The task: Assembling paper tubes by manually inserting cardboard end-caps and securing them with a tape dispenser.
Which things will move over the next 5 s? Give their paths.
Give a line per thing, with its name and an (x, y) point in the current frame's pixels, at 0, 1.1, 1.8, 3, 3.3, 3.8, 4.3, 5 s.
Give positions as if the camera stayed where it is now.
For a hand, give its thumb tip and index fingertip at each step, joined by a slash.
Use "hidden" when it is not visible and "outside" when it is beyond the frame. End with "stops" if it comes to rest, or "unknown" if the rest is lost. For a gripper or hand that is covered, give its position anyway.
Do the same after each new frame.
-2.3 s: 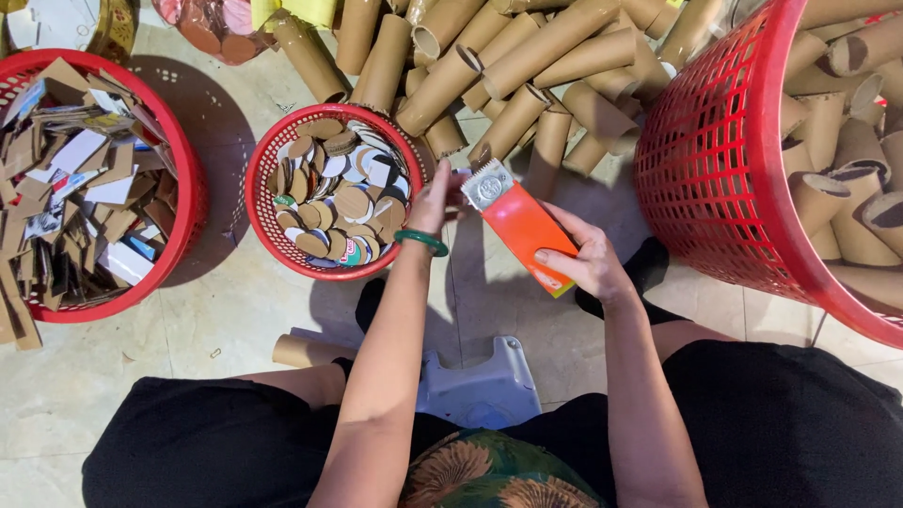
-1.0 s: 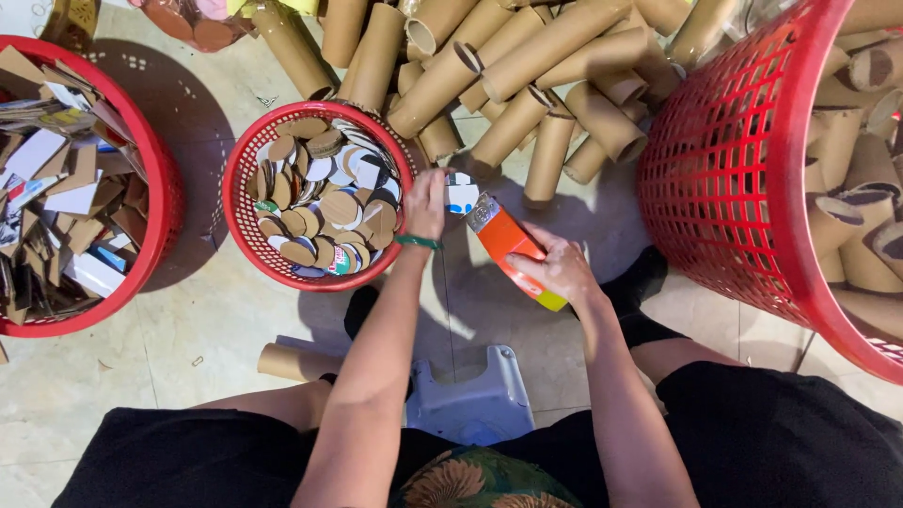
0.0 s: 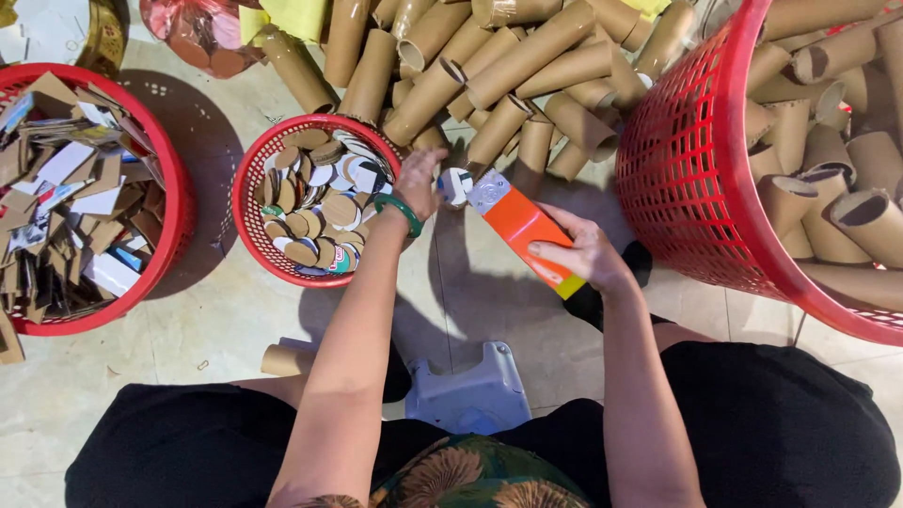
orange tape dispenser: (525, 231) (530, 254) (501, 250) (532, 240) (545, 225) (565, 220) (570, 226) (531, 237)
cardboard tube with white and blue cap: (454, 189) (454, 189) (465, 193) (475, 183) (465, 124) (506, 36) stops
brown cardboard tube: (531, 155) (531, 155) (531, 155) (531, 155) (531, 155) (531, 155) (505, 209) (453, 217)
left hand: (441, 190)/(444, 151) (428, 171)/(424, 172) (477, 183)/(469, 171) (489, 202)/(457, 178) (498, 153)/(451, 133) (520, 139)/(530, 111) (510, 185)/(517, 174) (450, 197)/(444, 186)
right hand: (530, 250)/(530, 209) (529, 270)/(541, 231) (495, 257)/(506, 223) (527, 249)/(544, 223) (547, 236)/(562, 207) (562, 224)/(578, 201) (566, 228)/(580, 203) (526, 243)/(541, 213)

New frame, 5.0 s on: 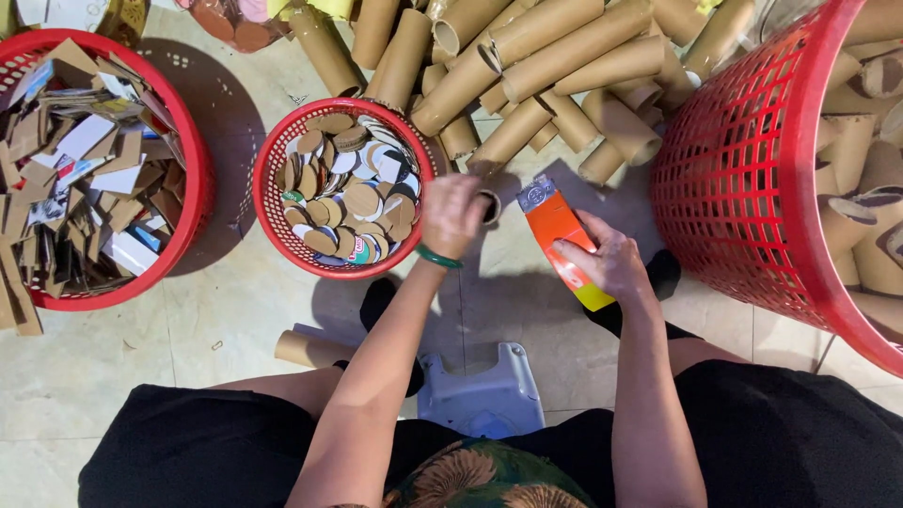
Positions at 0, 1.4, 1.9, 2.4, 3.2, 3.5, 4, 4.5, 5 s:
orange tape dispenser: (562, 240) (563, 247) (562, 249) (565, 248) (564, 246) (562, 246) (545, 246) (551, 251) (543, 254)
left hand: (480, 193)/(474, 181) (486, 201)/(484, 194) (485, 220)/(476, 183) (490, 220)/(475, 177) (491, 223)/(476, 174) (503, 220)/(472, 170) (489, 180)/(494, 184) (460, 177)/(454, 182) (495, 204)/(480, 178)
right hand: (558, 246)/(574, 215) (561, 255)/(575, 221) (560, 257)/(575, 222) (562, 257)/(576, 222) (564, 256)/(579, 218) (568, 262)/(578, 220) (561, 272)/(556, 223) (545, 262)/(556, 223) (538, 262)/(544, 229)

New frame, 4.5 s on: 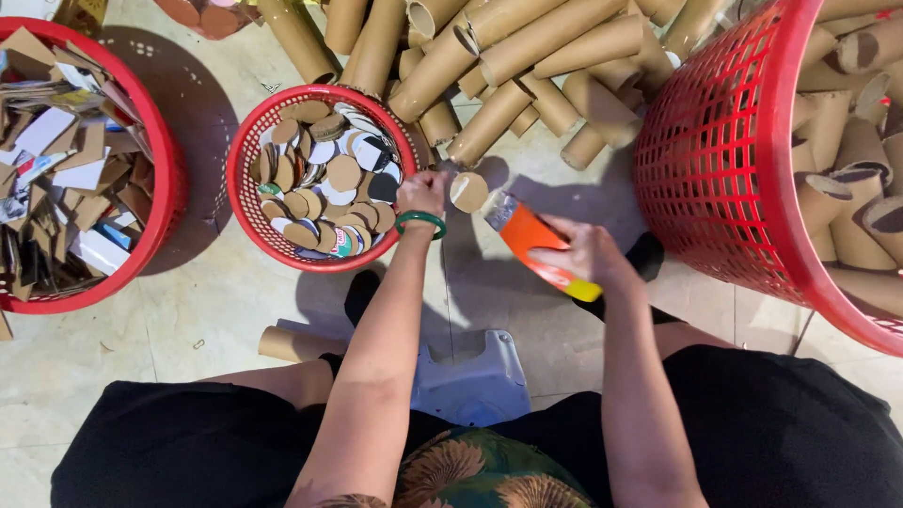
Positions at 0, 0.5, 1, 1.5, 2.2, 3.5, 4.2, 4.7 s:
orange tape dispenser: (538, 246) (530, 249) (554, 239) (533, 235) (551, 244) (545, 225) (573, 238) (582, 232)
brown cardboard tube: (466, 203) (470, 209) (475, 194) (471, 200) (471, 200) (503, 180) (500, 235) (499, 4)
round brown cardboard cap: (468, 192) (471, 200) (479, 184) (478, 186) (476, 189) (509, 174) hidden hidden
left hand: (445, 174)/(439, 179) (480, 200)/(465, 174) (483, 209)/(477, 157) (481, 177)/(490, 187) (443, 160)/(445, 166) (511, 169)/(511, 140) (493, 189)/(483, 190) (453, 57)/(411, 67)
right hand: (531, 257)/(542, 218) (525, 257)/(530, 224) (551, 250)/(561, 215) (546, 261)/(545, 212) (547, 258)/(558, 218) (532, 236)/(554, 204) (560, 250)/(569, 205) (582, 234)/(593, 210)

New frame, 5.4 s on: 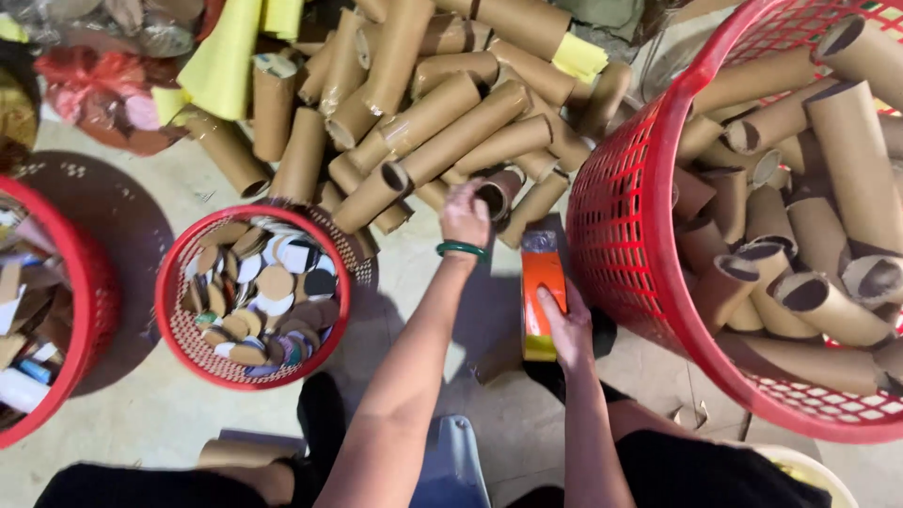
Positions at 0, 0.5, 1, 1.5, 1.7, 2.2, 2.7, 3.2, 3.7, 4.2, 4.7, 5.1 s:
orange tape dispenser: (542, 289) (487, 289) (489, 296) (487, 299) (490, 298) (491, 298) (465, 316) (501, 330) (464, 307) (481, 293) (459, 295) (496, 300)
brown cardboard tube: (495, 195) (416, 265) (406, 277) (406, 277) (406, 277) (406, 277) (406, 277) (406, 277) (402, 263) (393, 256) (376, 270) (376, 270)
round brown cardboard cap: hidden hidden hidden (398, 239) (418, 247) (419, 253) (420, 250) (420, 247) (422, 247) (420, 237) (413, 231) (407, 226)
left hand: (478, 199)/(477, 183) (420, 253)/(405, 239) (329, 286)/(307, 257) (403, 256)/(381, 225) (426, 265)/(386, 222) (440, 272)/(388, 227) (422, 237)/(429, 242) (384, 216)/(380, 223) (409, 235)/(411, 229) (428, 253)/(413, 215) (407, 223)/(421, 229) (381, 193)/(389, 201)
right hand: (543, 290)/(549, 276) (489, 287)/(493, 264) (488, 293)/(494, 270) (484, 295)/(492, 271) (487, 297)/(492, 272) (490, 302)/(497, 274) (478, 343)/(479, 293) (505, 342)/(505, 307) (461, 317)/(478, 281) (472, 306)/(498, 263) (468, 322)/(471, 272) (507, 325)/(501, 280)

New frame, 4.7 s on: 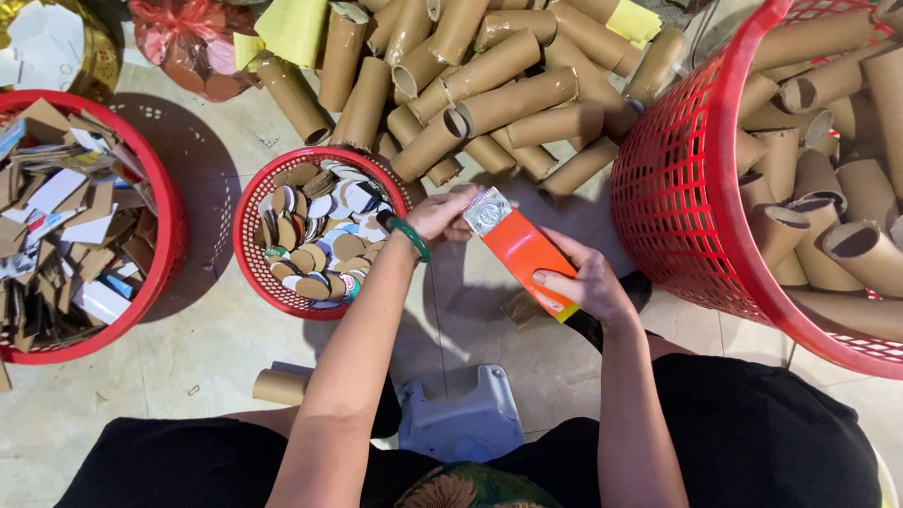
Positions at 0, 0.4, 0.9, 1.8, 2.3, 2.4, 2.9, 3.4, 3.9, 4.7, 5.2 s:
orange tape dispenser: (525, 253) (558, 262) (509, 257) (515, 263) (545, 275) (555, 266) (585, 234) (604, 248) (548, 235) (542, 242) (544, 242)
brown cardboard tube: (464, 223) (464, 223) (471, 204) (486, 180) (477, 203) (471, 194) (392, 93) stops
brown cardboard tube: (580, 168) (580, 168) (580, 168) (580, 168) (580, 168) (580, 168) (580, 168) (563, 197) (468, 217) (475, 208) (475, 208)
round brown cardboard cap: (471, 200) (467, 194) (469, 204) (485, 197) (474, 198) (454, 169) hidden hidden hidden hidden hidden
left hand: (470, 189)/(479, 199) (446, 160)/(451, 170) (459, 179)/(449, 186) (507, 199)/(479, 176) (495, 224)/(454, 194) (488, 195)/(446, 188) (530, 126)/(538, 136) (538, 210)/(534, 203) (472, 232)/(473, 221) (404, 217)/(381, 203) (428, 190)/(425, 184)
right hand: (535, 276)/(536, 232) (570, 283)/(561, 244) (506, 263)/(522, 235) (499, 272)/(521, 240) (537, 282)/(554, 250) (549, 274)/(565, 244) (586, 235)/(594, 217) (604, 245)/(618, 232) (546, 238)/(555, 213) (538, 243)/(545, 220) (540, 243)/(547, 220)

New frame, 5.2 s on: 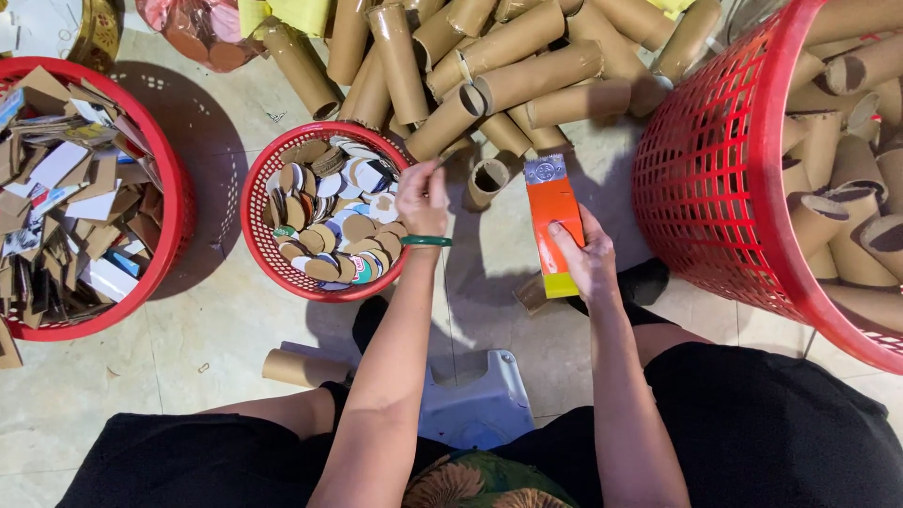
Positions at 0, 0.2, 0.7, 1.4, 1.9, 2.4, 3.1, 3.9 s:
orange tape dispenser: (556, 226) (557, 225) (553, 225) (553, 223) (542, 230) (565, 263) (525, 254) (558, 239)
brown cardboard tube: (485, 185) (485, 185) (485, 185) (485, 185) (485, 185) (485, 185) (478, 192) (482, 205)
round brown cardboard cap: (446, 159) (474, 169) (485, 173) (485, 175) (484, 183) (482, 190) (479, 193) (482, 197)
left hand: (438, 170)/(436, 164) (475, 181)/(478, 170) (486, 193)/(469, 151) (484, 197)/(463, 148) (491, 163)/(504, 170) (451, 153)/(446, 158) (504, 200)/(471, 173) (468, 216)/(468, 163)
right hand: (552, 226)/(560, 203) (554, 227)/(562, 202) (552, 227)/(560, 202) (551, 228)/(562, 198) (557, 255)/(558, 211) (565, 271)/(570, 238) (518, 257)/(535, 226) (562, 250)/(568, 215)

